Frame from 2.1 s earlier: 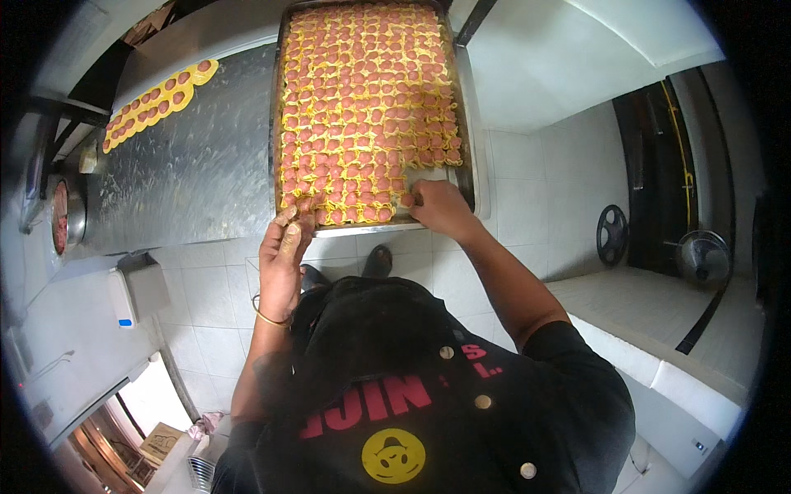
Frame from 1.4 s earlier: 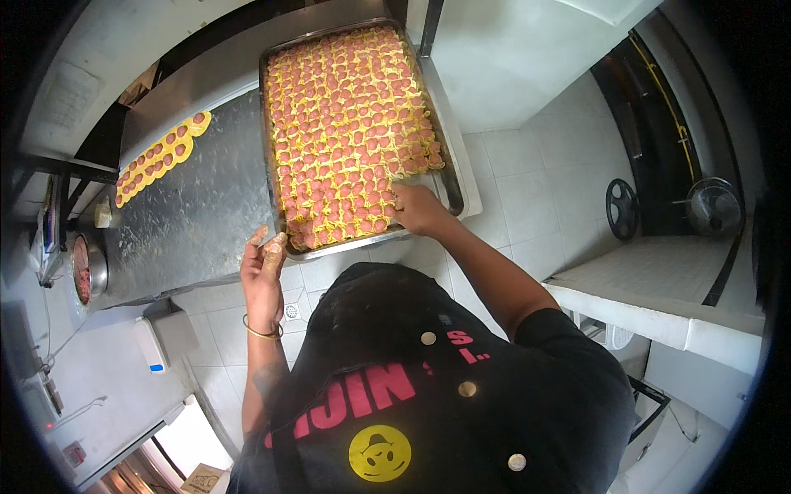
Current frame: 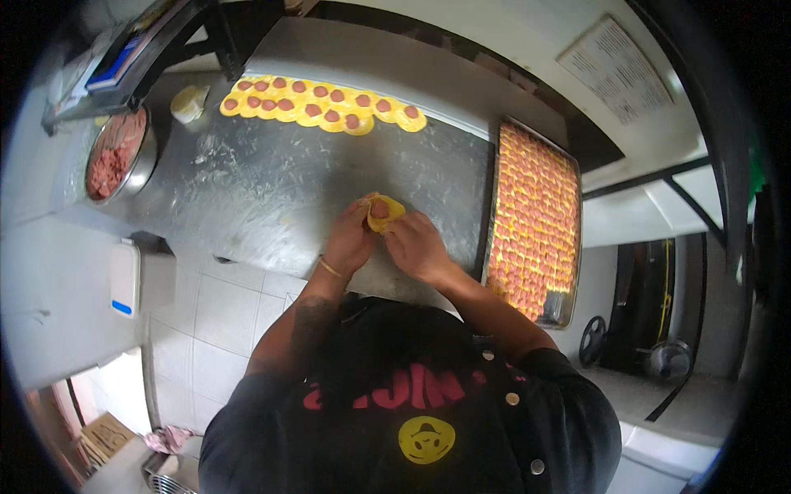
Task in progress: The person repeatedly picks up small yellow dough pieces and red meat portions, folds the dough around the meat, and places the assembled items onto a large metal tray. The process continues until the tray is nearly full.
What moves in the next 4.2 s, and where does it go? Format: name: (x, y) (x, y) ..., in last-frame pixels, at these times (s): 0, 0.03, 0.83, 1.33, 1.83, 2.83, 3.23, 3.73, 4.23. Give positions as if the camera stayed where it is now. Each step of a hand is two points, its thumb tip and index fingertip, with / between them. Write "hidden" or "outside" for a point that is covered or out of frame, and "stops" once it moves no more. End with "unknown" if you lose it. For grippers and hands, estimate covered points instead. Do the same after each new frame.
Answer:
yellow meat-filled dumpling: (383, 212) (389, 217) (501, 371) (469, 450) (444, 459) (561, 395) (595, 355) (571, 321) (569, 315)
left hand: (368, 202)/(380, 193) (371, 204)/(383, 195) (452, 331)/(456, 317) (432, 394)/(439, 388) (413, 409)/(418, 400) (503, 361)/(517, 355) (535, 331)/(533, 326) (540, 333)/(533, 307) (537, 333)/(535, 310)
right hand: (392, 225)/(388, 211) (401, 232)/(397, 217) (475, 338)/(469, 322) (456, 396)/(456, 389) (423, 422)/(459, 410) (504, 371)/(513, 355) (542, 345)/(545, 330) (536, 312)/(535, 305) (532, 309)/(535, 298)

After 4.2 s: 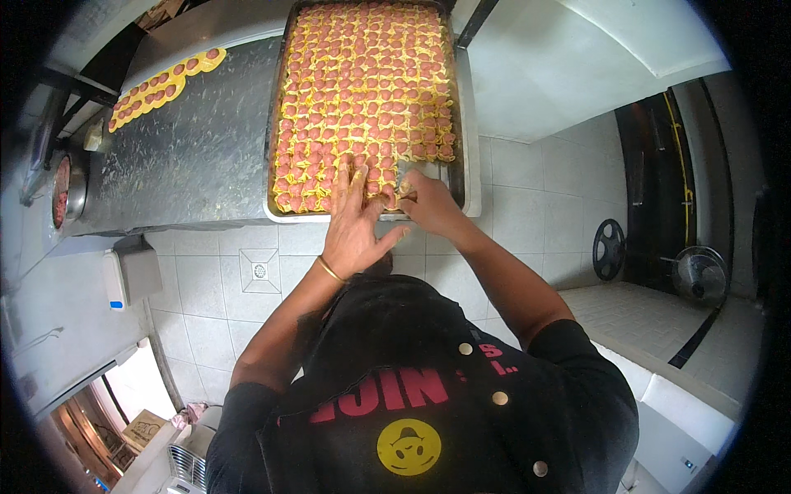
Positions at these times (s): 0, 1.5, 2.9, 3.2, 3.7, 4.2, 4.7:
yellow meat-filled dumpling: (213, 56) (213, 56) (184, 154) (172, 151) (189, 181) (147, 230) (127, 251)
left hand: (402, 232)/(388, 199) (253, 230)/(238, 219) (183, 154)/(192, 140) (157, 151)/(165, 134) (172, 194)/(174, 182) (138, 236)/(137, 219) (113, 256)/(115, 253)
right hand: (404, 200)/(408, 186) (412, 183)/(404, 177) (210, 164)/(209, 153) (190, 158)/(189, 145) (208, 172)/(204, 157) (161, 235)/(156, 219) (138, 237)/(137, 228)

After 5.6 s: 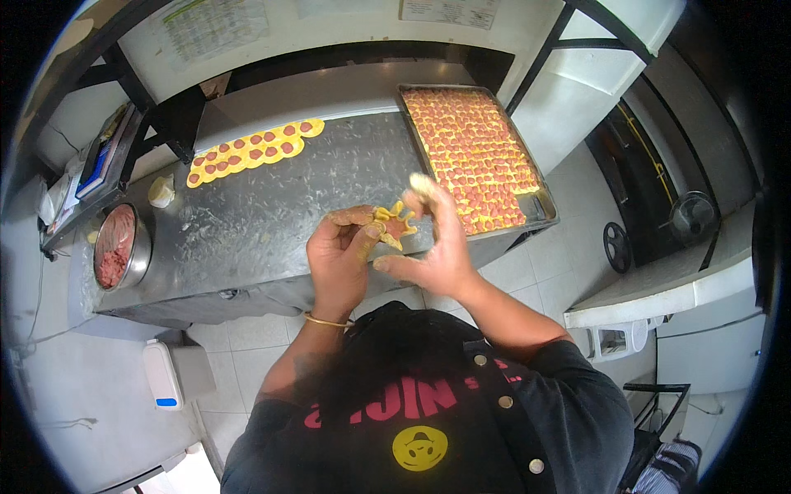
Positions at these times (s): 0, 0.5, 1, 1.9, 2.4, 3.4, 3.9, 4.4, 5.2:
yellow meat-filled dumpling: (393, 226) (418, 235) (517, 221) (511, 208) (509, 209) hidden hidden hidden hidden
yellow meat-filled dumpling: (288, 148) (288, 148) (288, 148) (288, 148) (288, 148) (304, 143) (311, 196) (388, 188) (468, 216)
left hand: (375, 228)/(376, 217) (406, 249)/(413, 235) (492, 211)/(504, 206) (494, 189)/(482, 191) (452, 220)/(444, 215) (301, 224)/(305, 218) (319, 209)/(319, 198) (371, 195)/(373, 188) (429, 235)/(430, 229)
right hand: (385, 233)/(405, 193) (391, 251)/(408, 211) (501, 220)/(509, 208) (513, 210)/(514, 206) (510, 209)/(513, 209) (307, 157)/(307, 154) (328, 215)/(325, 208) (389, 194)/(379, 188) (462, 219)/(455, 223)

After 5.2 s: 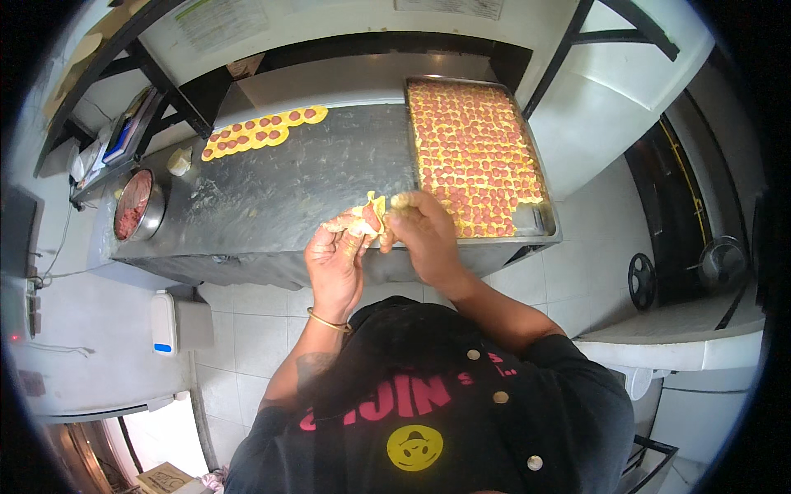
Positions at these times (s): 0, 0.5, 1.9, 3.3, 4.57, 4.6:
yellow meat-filled dumpling: (374, 217) (359, 242) (540, 220) hidden hidden hidden
yellow meat-filled dumpling: (311, 114) (311, 114) (311, 114) (311, 114) (352, 213) (357, 216)
left hand: (357, 231)/(359, 226) (349, 239)/(359, 236) (485, 206)/(488, 209) (306, 190)/(317, 189) (339, 214)/(340, 199) (346, 218)/(346, 203)
right hand: (393, 220)/(388, 223) (335, 240)/(357, 191) (515, 240)/(514, 227) (378, 157)/(377, 153) (365, 213)/(354, 205) (371, 217)/(360, 209)

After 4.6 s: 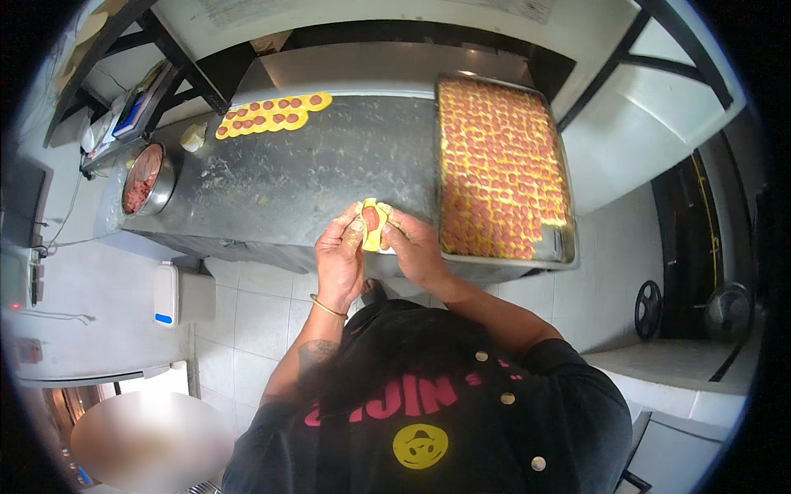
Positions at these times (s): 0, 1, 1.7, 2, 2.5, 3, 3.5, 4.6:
yellow meat-filled dumpling: (371, 222) (356, 305) (362, 313) (406, 308) (497, 304) (558, 256) (538, 247) hidden
left hand: (359, 223)/(361, 207) (341, 314)/(344, 309) (334, 307)/(344, 296) (382, 301)/(399, 291) (455, 277)/(488, 283) (513, 243)/(512, 240) (460, 260)/(463, 256) (312, 216)/(320, 212)
right hand: (386, 226)/(375, 214) (378, 306)/(374, 304) (337, 321)/(366, 284) (367, 303)/(397, 274) (474, 309)/(483, 289) (548, 265)/(547, 258) (528, 254)/(535, 248) (486, 199)/(486, 184)

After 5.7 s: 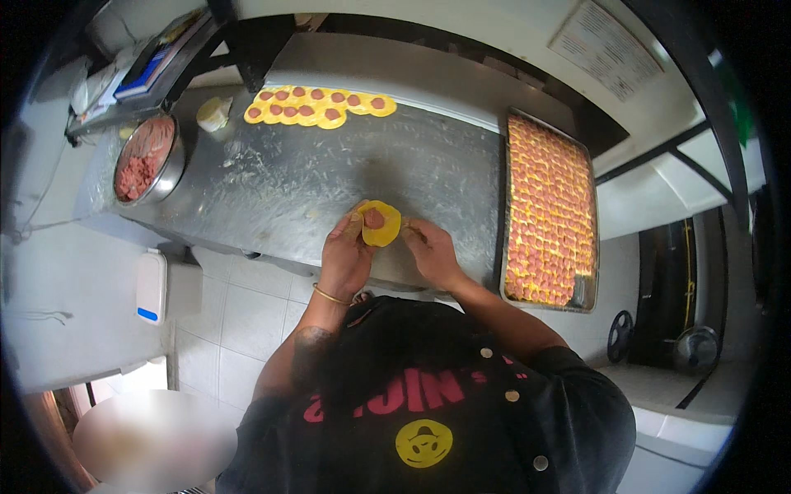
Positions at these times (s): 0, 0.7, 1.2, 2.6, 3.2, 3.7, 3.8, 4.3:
yellow meat-filled dumpling: (377, 222) (481, 308) (478, 334) (555, 338) (589, 329) (575, 298) stops
left hand: (367, 220)/(373, 205) (466, 308)/(470, 297) (463, 334)/(462, 326) (528, 322)/(543, 319) (565, 309)/(560, 306) (568, 318)/(566, 293) stops
right hand: (400, 233)/(396, 221) (488, 312)/(478, 293) (485, 344)/(488, 334) (540, 341)/(546, 325) (566, 334)/(568, 316) (564, 304)/(563, 298) (566, 305)/(564, 296) (564, 300)/(564, 285)

